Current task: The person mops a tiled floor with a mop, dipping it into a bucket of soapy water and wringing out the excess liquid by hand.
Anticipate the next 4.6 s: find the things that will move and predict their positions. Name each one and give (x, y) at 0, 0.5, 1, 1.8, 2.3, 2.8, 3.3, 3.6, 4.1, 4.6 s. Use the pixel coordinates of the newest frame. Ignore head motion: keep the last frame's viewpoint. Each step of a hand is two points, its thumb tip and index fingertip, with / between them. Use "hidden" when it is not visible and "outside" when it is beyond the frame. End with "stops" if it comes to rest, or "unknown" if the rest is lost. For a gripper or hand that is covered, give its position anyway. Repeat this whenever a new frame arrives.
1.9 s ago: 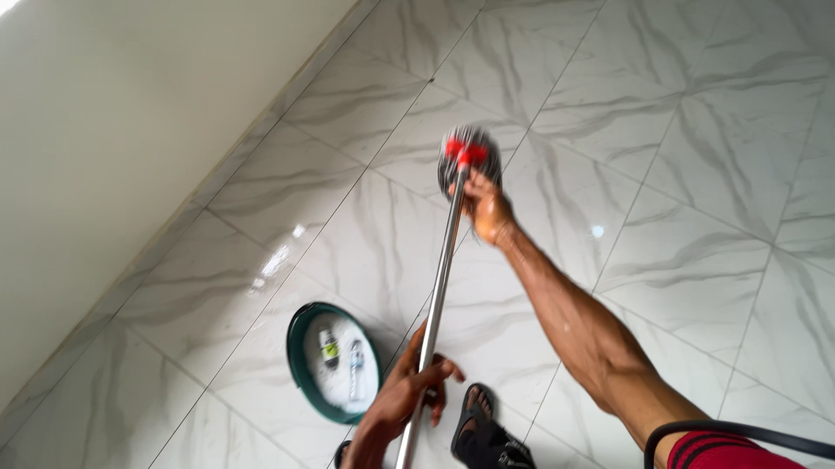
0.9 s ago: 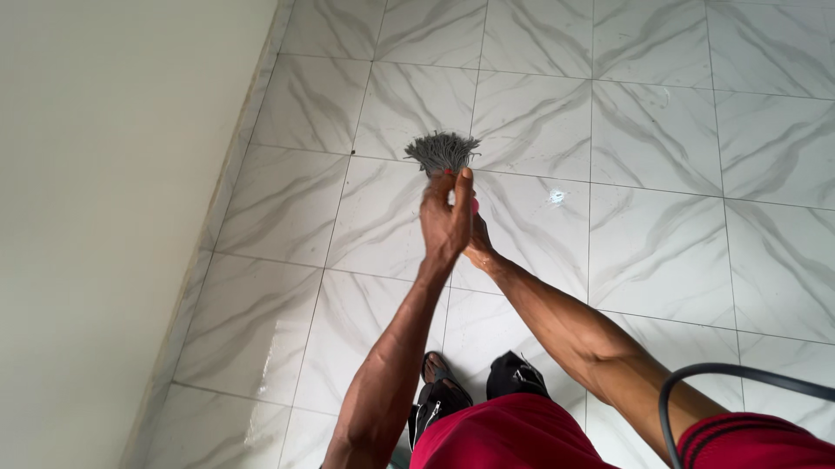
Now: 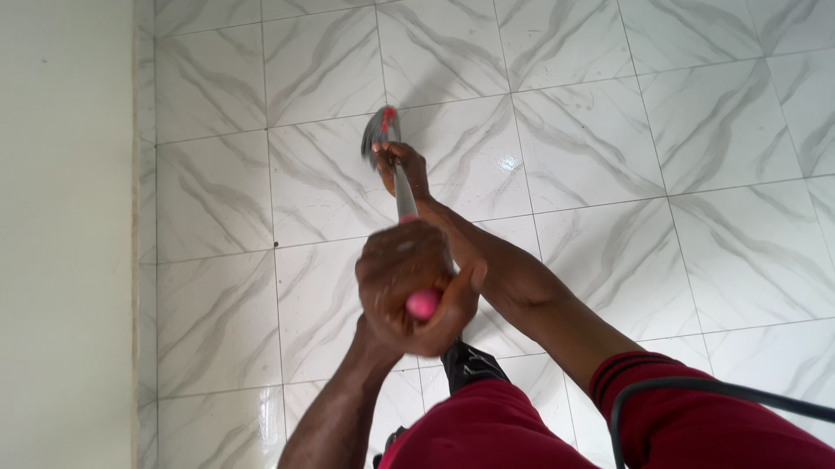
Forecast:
grey string mop with metal handle and pink grip: (399, 176) (464, 136) (460, 132) (429, 171) (319, 89) (315, 101) (282, 125) (165, 156) (83, 215) (42, 272)
left hand: (469, 263)/(433, 296) (436, 181)/(436, 203) (418, 100)/(421, 140) (363, 68)/(351, 118) (248, 59)/(258, 102) (194, 59)/(221, 92) (185, 108)/(191, 147) (67, 170)/(77, 210) (36, 235)/(64, 253) outside/(8, 273)
right hand: (374, 148)/(387, 168) (442, 161)/(454, 163) (452, 131)/(458, 146) (434, 179)/(436, 186) (325, 105)/(340, 114) (333, 125)/(347, 132) (311, 130)/(324, 143) (204, 161)/(217, 169) (114, 235)/(128, 222) (87, 298)/(113, 286)

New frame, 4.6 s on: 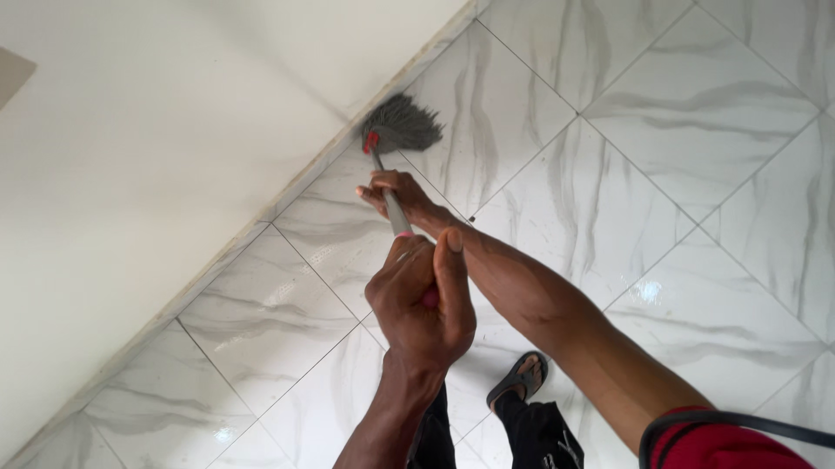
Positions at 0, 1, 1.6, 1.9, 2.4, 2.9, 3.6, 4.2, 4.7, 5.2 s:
grey string mop with metal handle and pink grip: (389, 195) (614, 214) (760, 393) (728, 357) (457, 221) (493, 289) outside (414, 313) (290, 265) (520, 393)
left hand: (447, 243)/(446, 303) (566, 181)/(562, 233) (810, 323)/(766, 363) (777, 337)/(713, 381) (444, 316)/(421, 358) (525, 445)/(487, 458) outside (288, 418)/(279, 463) (100, 369)/(160, 391) (453, 385)/(425, 425)
right hand: (357, 193)/(382, 201) (569, 194)/(579, 212) (695, 343)/(695, 364) (659, 296)/(657, 318) (428, 188)/(444, 197) (463, 248)/(474, 260) (643, 409)/(642, 428) (419, 256)/(427, 274) (310, 232)/(319, 237) (509, 342)/(511, 346)

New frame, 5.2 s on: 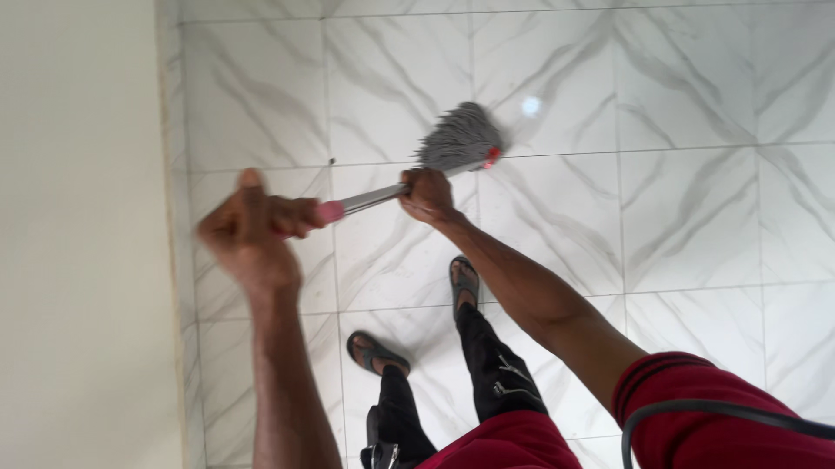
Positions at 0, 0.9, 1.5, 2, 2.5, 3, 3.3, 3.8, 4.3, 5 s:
grey string mop with metal handle and pink grip: (402, 189) (560, 98) (516, 130) (559, 119) (585, 65) (589, 203) (601, 265) (561, 93) (505, 185) (322, 180)
left hand: (251, 171)/(284, 226) (616, 101)/(594, 162) (386, 3)/(424, 81) (560, 157)/(540, 204) (568, 71)/(563, 114) (578, 99)/(553, 147) (649, 152)/(606, 188) (575, 44)/(565, 116) (496, 103)/(466, 182) (148, 173)/(183, 242)
right hand: (402, 188)/(406, 189) (515, 97)/(522, 107) (471, 150)/(485, 150) (515, 132)/(525, 136) (548, 75)/(556, 82) (557, 209)/(556, 211) (562, 264)/(561, 263) (508, 102)/(519, 112) (474, 172)/(485, 182) (320, 167)/(334, 169)

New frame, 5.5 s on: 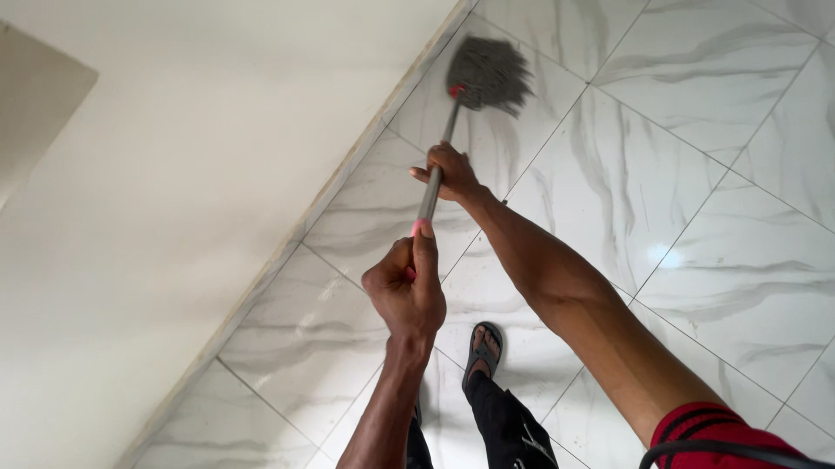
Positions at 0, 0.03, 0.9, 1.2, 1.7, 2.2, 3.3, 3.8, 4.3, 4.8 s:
grey string mop with metal handle and pink grip: (436, 173) (430, 179) (528, 334) (520, 379) (259, 366) (329, 448) outside outside (240, 422) (260, 385)
left hand: (419, 231)/(424, 283) (415, 236)/(426, 284) (385, 308)/(409, 365) (426, 360)/(396, 412) outside outside outside outside outside outside
right hand: (411, 173)/(437, 173) (404, 176)/(432, 177) (502, 308)/(509, 323) (517, 342)/(532, 361) (284, 308)/(309, 315) (349, 374)/(354, 378) (390, 420)/(408, 437) (226, 405)/(243, 404) (288, 370)/(287, 369) (296, 338)/(307, 305)

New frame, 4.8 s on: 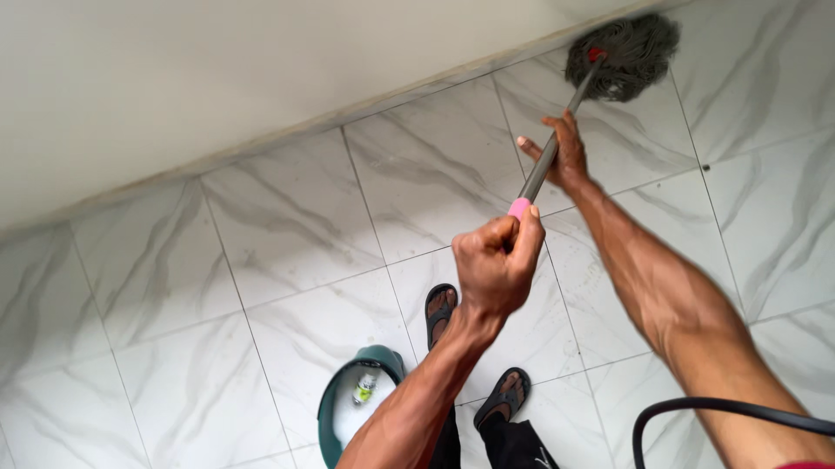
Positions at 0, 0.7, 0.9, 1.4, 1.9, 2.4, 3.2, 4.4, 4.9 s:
grey string mop with metal handle and pink grip: (551, 150) (330, 344) (375, 352) (617, 297) (527, 412) outside outside outside outside
left hand: (535, 213)/(522, 263) outside outside (565, 362)/(571, 393) outside outside outside outside outside
right hand: (521, 147)/(546, 124) (315, 292)/(330, 292) (359, 293)/(371, 295) (584, 251)/(598, 254) (488, 331)/(496, 334) (377, 454)/(388, 455) (601, 417)/(618, 434) outside outside

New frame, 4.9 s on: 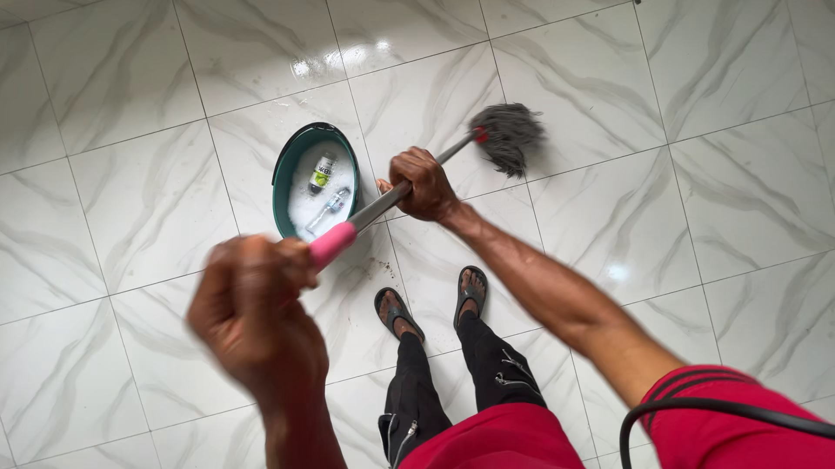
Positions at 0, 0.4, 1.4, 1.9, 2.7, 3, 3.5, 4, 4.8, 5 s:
grey string mop with metal handle and pink grip: (402, 189) (460, 156) (401, 152) (497, 129) (579, 185) (522, 143) (561, 238) (449, 220) (278, 226) (299, 283)
left hand: (264, 239)/(290, 285) (394, 160)/(398, 197) (444, 209)/(443, 244) (470, 163)/(478, 196) (597, 129)/(570, 178) (555, 148)/(548, 196) (565, 80)/(547, 144) (380, 92)/(362, 154) (65, 207)/(69, 264) (108, 288)/(109, 335)
right hand: (383, 184)/(408, 189) (444, 156)/(460, 167) (376, 160)/(394, 160) (471, 131)/(479, 137) (540, 175)/(551, 194) (480, 138)/(492, 148) (513, 229)/(525, 248) (445, 213)/(452, 232) (311, 202)/(315, 206) (330, 243)/(338, 249)

